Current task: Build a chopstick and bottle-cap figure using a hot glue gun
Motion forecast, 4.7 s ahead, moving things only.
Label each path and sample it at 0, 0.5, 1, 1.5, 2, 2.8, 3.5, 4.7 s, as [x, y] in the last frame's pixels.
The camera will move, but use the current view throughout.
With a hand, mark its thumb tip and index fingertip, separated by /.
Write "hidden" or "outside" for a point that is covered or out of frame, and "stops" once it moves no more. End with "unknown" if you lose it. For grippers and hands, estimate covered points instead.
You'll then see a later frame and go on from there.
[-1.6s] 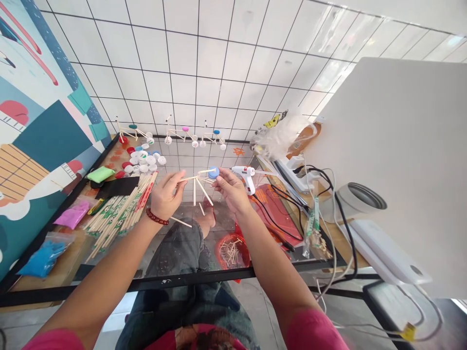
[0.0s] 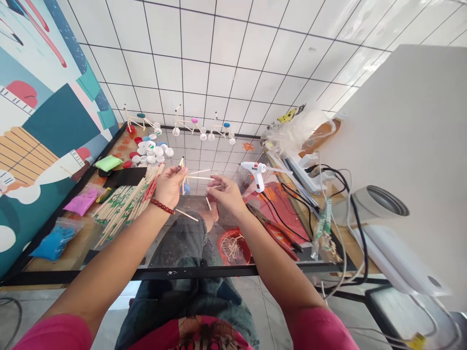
chopstick frame figure with blue cap: [187, 178] [187, 179] [192, 180] [190, 182] [193, 180] [194, 177] [191, 173] [199, 172]
left hand: [190, 169]/[181, 171] [190, 169]/[182, 169] [190, 188]/[189, 173] [189, 174]/[189, 175] [197, 177]/[193, 174] [195, 177]/[192, 175] [190, 173]/[188, 172] [196, 173]/[193, 174]
right hand: [206, 188]/[208, 181] [207, 188]/[206, 190] [212, 183]/[209, 184] [211, 181]/[210, 181] [211, 181]/[212, 181] [213, 182]/[212, 182] [223, 174]/[219, 171] [216, 179]/[218, 188]

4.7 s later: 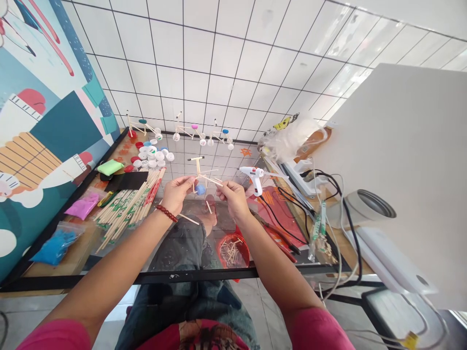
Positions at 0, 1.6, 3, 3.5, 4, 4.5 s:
chopstick frame figure with blue cap: [201, 177] [185, 189] stops
white hot glue gun: [253, 175] hidden [211, 185] stops
left hand: [198, 177]/[195, 179] [182, 181]/[180, 182] [191, 198]/[183, 185] stops

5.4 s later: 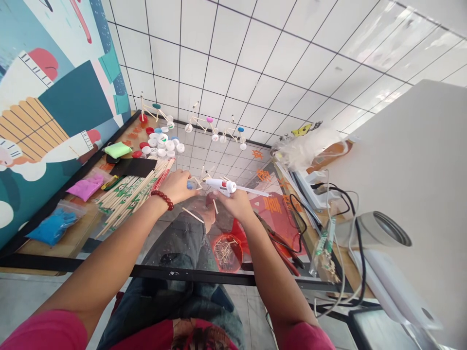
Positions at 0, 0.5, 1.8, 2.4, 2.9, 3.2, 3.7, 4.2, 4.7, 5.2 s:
white hot glue gun: [222, 186] [238, 183] [238, 183] [236, 183] [229, 184] [228, 185] [229, 186] [227, 187] [251, 184] [247, 179]
left hand: [199, 192]/[190, 178] [199, 191]/[191, 178] [190, 177]/[187, 174] [196, 174]/[196, 169] [197, 173]/[198, 168] [197, 173]/[198, 168] [198, 173]/[198, 168] [197, 173]/[197, 168] [191, 171]/[192, 164] [182, 165]/[185, 156]
right hand: [215, 192]/[213, 185] [229, 189]/[228, 186] [229, 189]/[228, 186] [226, 189]/[225, 185] [220, 191]/[220, 189] [219, 192]/[218, 188] [220, 193]/[220, 191] [220, 196]/[219, 193] [240, 191]/[239, 191] [253, 175]/[239, 181]

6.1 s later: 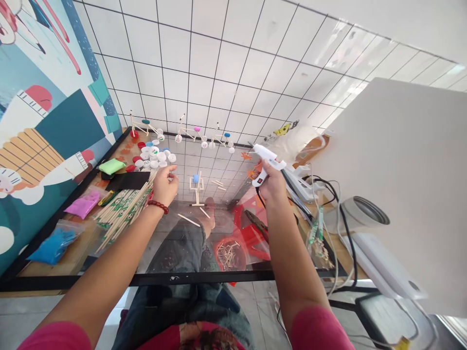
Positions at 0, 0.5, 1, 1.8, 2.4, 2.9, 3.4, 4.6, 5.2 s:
white hot glue gun: [267, 159] [263, 168] [259, 174] stops
left hand: [175, 177]/[177, 168] [175, 178]/[177, 169] [174, 177]/[176, 167] [184, 188]/[196, 181] [189, 190]/[193, 188] [191, 194]/[192, 189] [203, 175]/[196, 166] [205, 177]/[203, 171] [197, 192]/[199, 176]

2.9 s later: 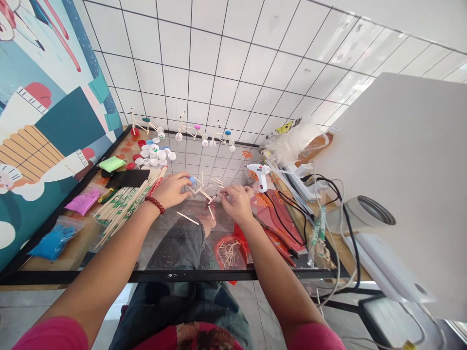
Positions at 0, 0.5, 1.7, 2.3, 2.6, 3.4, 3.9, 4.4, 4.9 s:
medium cut chopstick piece: [188, 218] [188, 218] [188, 218] [188, 218] [188, 218] [207, 207] [210, 205] [210, 193] [206, 195]
left hand: [190, 192]/[192, 187] [202, 173]/[195, 164] [204, 175]/[203, 169] [196, 190]/[199, 174] [186, 195]/[189, 189] [213, 204]/[208, 205] [212, 205]/[209, 210] [207, 195]/[200, 197] [198, 189]/[197, 197]
right hand: [222, 194]/[220, 195] [224, 192]/[222, 193] [218, 195]/[217, 177] [211, 214]/[219, 215] [211, 212]/[219, 214] [210, 200]/[205, 197] [215, 195]/[217, 196] [218, 194]/[220, 193] [212, 198]/[213, 202]

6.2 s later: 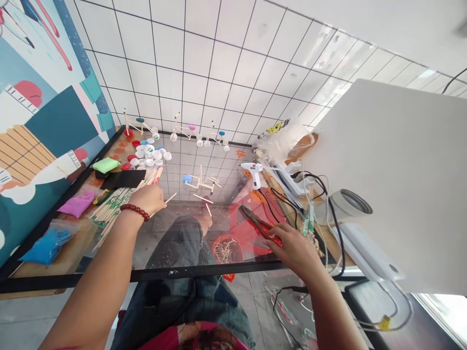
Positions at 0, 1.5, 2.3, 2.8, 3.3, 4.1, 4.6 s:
short cut chopstick piece: [209, 210] hidden [233, 141] [214, 152] hidden hidden hidden
left hand: [165, 206]/[161, 207] [162, 207]/[158, 214] [162, 204]/[160, 212] [166, 199]/[164, 205] [145, 157]/[149, 158] [156, 149]/[165, 145] [167, 184]/[169, 180]
right hand: [267, 236]/[269, 237] [230, 140]/[230, 143] [233, 143]/[233, 142] [217, 159]/[218, 161] [192, 215]/[192, 216] [198, 221]/[197, 224] [199, 222]/[197, 226]

